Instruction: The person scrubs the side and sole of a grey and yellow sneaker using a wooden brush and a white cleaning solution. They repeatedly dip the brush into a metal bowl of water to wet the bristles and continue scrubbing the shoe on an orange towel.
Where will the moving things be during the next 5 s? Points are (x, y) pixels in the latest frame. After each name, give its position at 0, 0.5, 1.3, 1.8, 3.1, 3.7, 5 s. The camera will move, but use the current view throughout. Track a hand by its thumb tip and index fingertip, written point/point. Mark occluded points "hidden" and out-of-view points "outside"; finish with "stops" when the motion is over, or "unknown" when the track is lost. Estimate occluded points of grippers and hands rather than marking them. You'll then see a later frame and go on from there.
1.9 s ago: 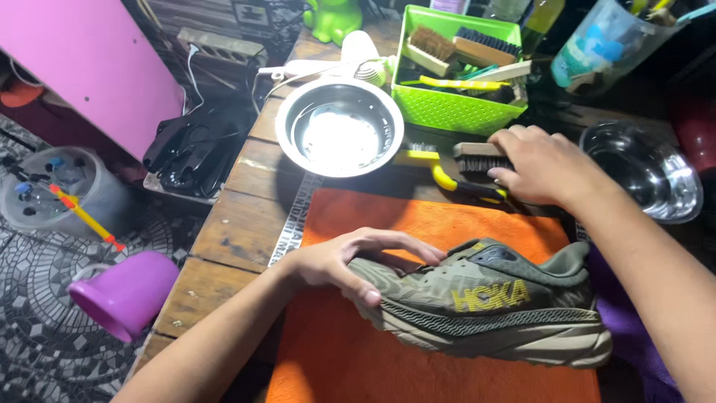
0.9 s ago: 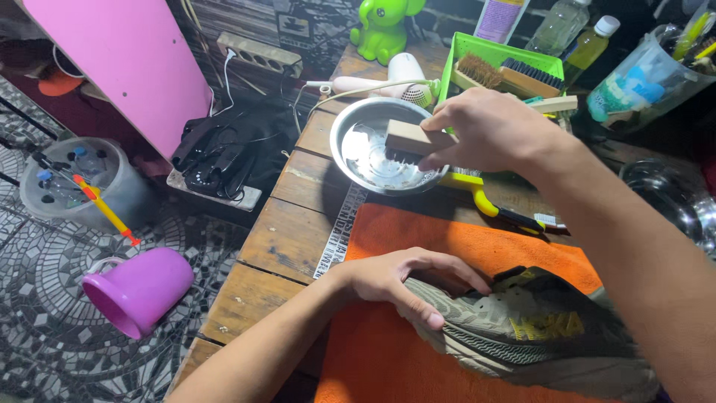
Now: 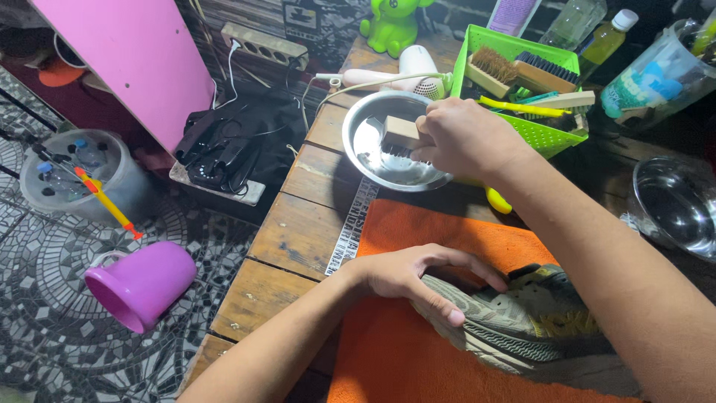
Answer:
grey-green and yellow HOKA sneaker: (543, 334) (529, 306) (545, 290) (533, 291) (556, 299) (544, 301) (558, 308)
wooden scrub brush with dark bristles: (407, 137) (419, 133) (417, 142) (412, 143) (431, 145) (448, 144) (532, 152)
left hand: (459, 320)/(500, 291) (471, 270)/(458, 174) (479, 257)/(452, 165) (477, 262)/(442, 175) (476, 258)/(463, 264) (471, 265)/(469, 270) (487, 344)/(492, 281)
right hand: (413, 156)/(432, 151) (434, 153)/(449, 140) (442, 153)/(450, 153) (429, 160)/(440, 150) (448, 166)/(473, 160) (466, 165)/(472, 158) (535, 186)/(528, 172)

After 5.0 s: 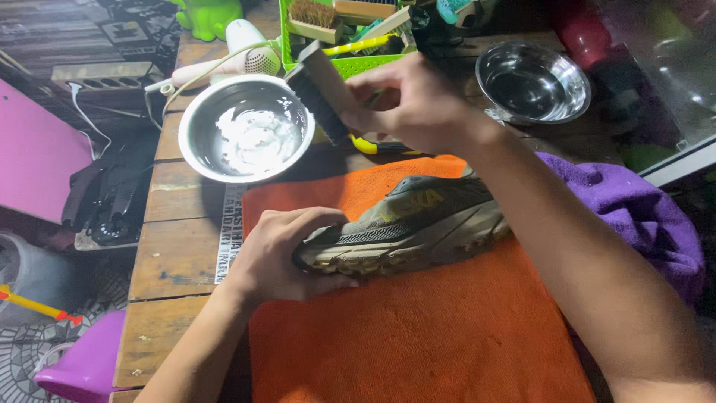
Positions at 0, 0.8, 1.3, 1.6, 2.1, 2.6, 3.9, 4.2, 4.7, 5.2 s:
grey-green and yellow HOKA sneaker: (408, 226) (417, 238) (384, 241) (412, 259) (382, 288) (390, 289) (390, 274) (389, 274) (384, 279) (384, 279)
wooden scrub brush with dark bristles: (324, 92) (567, 259) (573, 216) (561, 152) (530, 197) (451, 248) (463, 274) (460, 274) (446, 243) (440, 303)
left hand: (359, 285)/(345, 227) (369, 335)/(365, 253) (393, 223)/(379, 191) (424, 199)/(394, 201) (383, 243)/(352, 251) (377, 242)/(372, 249) (379, 235)/(350, 254) (379, 235)/(347, 253) (376, 235)/(346, 254) (388, 242)/(355, 255)
right hand: (342, 123)/(335, 112) (551, 276)/(548, 253) (557, 246)/(559, 200) (538, 193)/(545, 131) (519, 215)/(517, 174) (471, 326)/(448, 241) (454, 310)/(455, 249) (452, 303)/(453, 253) (437, 271)/(464, 267) (432, 295)/(444, 283)

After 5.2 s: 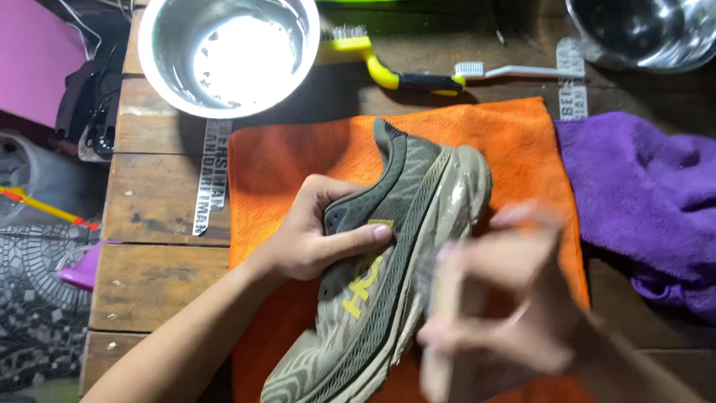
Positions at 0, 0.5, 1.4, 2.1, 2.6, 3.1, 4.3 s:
wooden scrub brush with dark bristles: (444, 319) (464, 243) (444, 301) (445, 308) (484, 209) (457, 315) (476, 249)
left hand: (390, 233)/(347, 240) (387, 236)/(348, 240) (389, 234)/(345, 241) (391, 238)/(342, 242) (396, 240)/(347, 246) stops
right hand: (436, 309)/(455, 293) (460, 275)/(453, 237) (443, 311)/(424, 286) (446, 340)/(426, 289) (467, 277)/(471, 195) (438, 299)/(482, 298) (451, 298)/(454, 214)

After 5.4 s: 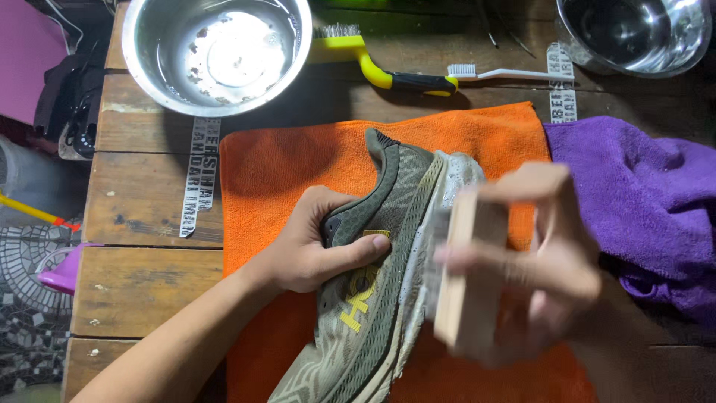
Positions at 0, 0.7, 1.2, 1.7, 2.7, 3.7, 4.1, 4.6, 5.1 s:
grey-green and yellow HOKA sneaker: (376, 284) (381, 285) (394, 292) (394, 292) (392, 294) (377, 293) (378, 292) (377, 298) (378, 304)
wooden scrub brush with dark bristles: (464, 266) (477, 276) (489, 270) (498, 185) (495, 199) (456, 291) (458, 292) (461, 264) (440, 328)
left hand: (389, 244)/(344, 251) (394, 243)/(344, 250) (407, 255)/(348, 258) (406, 255)/(352, 260) (402, 253)/(347, 260) (391, 248)/(342, 253) (400, 241)/(381, 247) (401, 246)/(371, 255) (403, 247)/(362, 256)
right hand: (449, 311)/(441, 248) (470, 313)/(463, 254) (474, 315)/(466, 243) (493, 257)/(485, 168) (486, 277)/(484, 184) (444, 358)/(433, 276) (447, 348)/(436, 276) (447, 345)/(441, 263) (435, 342)/(413, 297)

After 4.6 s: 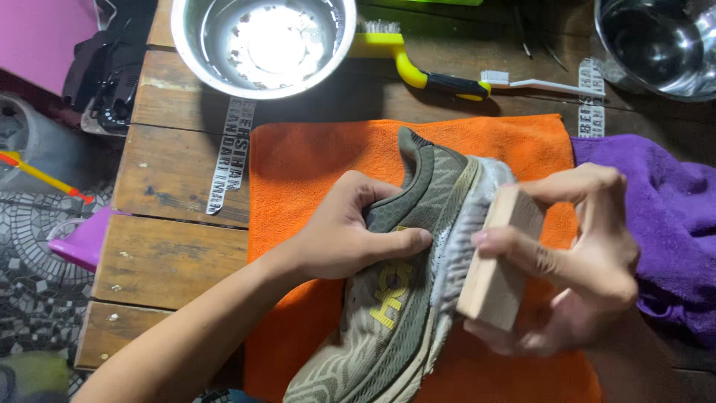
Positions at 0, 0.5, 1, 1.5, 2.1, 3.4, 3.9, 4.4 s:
grey-green and yellow HOKA sneaker: (401, 285) (402, 290) (404, 287) (399, 284) (391, 273) (401, 284) (411, 286) (408, 283)
wooden scrub brush with dark bristles: (490, 257) (470, 315) (499, 266) (503, 250) (477, 286) (518, 240) (496, 277) (522, 219)
left hand: (428, 236)/(397, 243) (431, 237)/(389, 243) (433, 237)/(394, 244) (430, 238)/(393, 243) (417, 225)/(387, 228) (426, 236)/(392, 238) (437, 244)/(408, 250) (436, 240)/(402, 244)
right hand: (469, 335)/(471, 255) (465, 328)/(442, 284) (473, 326)/(477, 255) (488, 317)/(487, 240) (453, 318)/(466, 261) (494, 294)/(505, 209) (477, 312)/(477, 243) (496, 288)/(509, 201)

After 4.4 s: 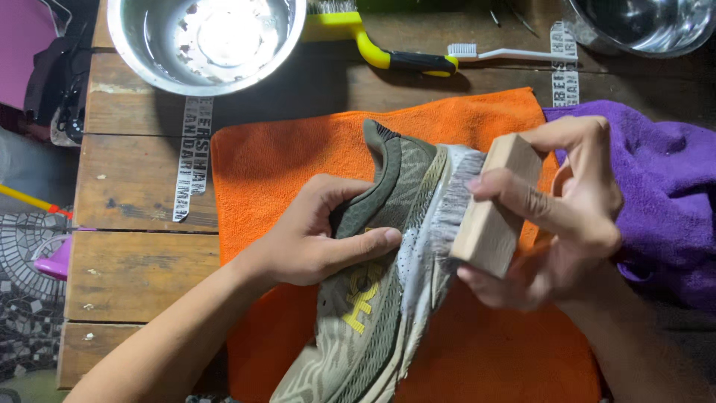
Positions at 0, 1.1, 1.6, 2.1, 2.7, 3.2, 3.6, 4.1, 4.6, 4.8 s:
grey-green and yellow HOKA sneaker: (376, 282) (362, 275) (363, 274) (364, 277) (368, 277) stops
wooden scrub brush with dark bristles: (489, 206) (492, 194) (447, 282) (468, 233) (453, 271) (485, 190) (495, 169) (474, 218) (489, 157) (472, 207)
left hand: (401, 235)/(369, 242) (388, 229)/(365, 233) (386, 229)/(367, 233) (390, 232)/(360, 235) stops
right hand: (467, 280)/(475, 189) (466, 262)/(487, 165) (427, 319)/(444, 240) (437, 289)/(455, 216) (428, 302)/(436, 248) (447, 258)/(472, 177) (469, 234)/(483, 148) (447, 264)/(458, 182) (482, 181)/(477, 123) (440, 243)/(452, 166)

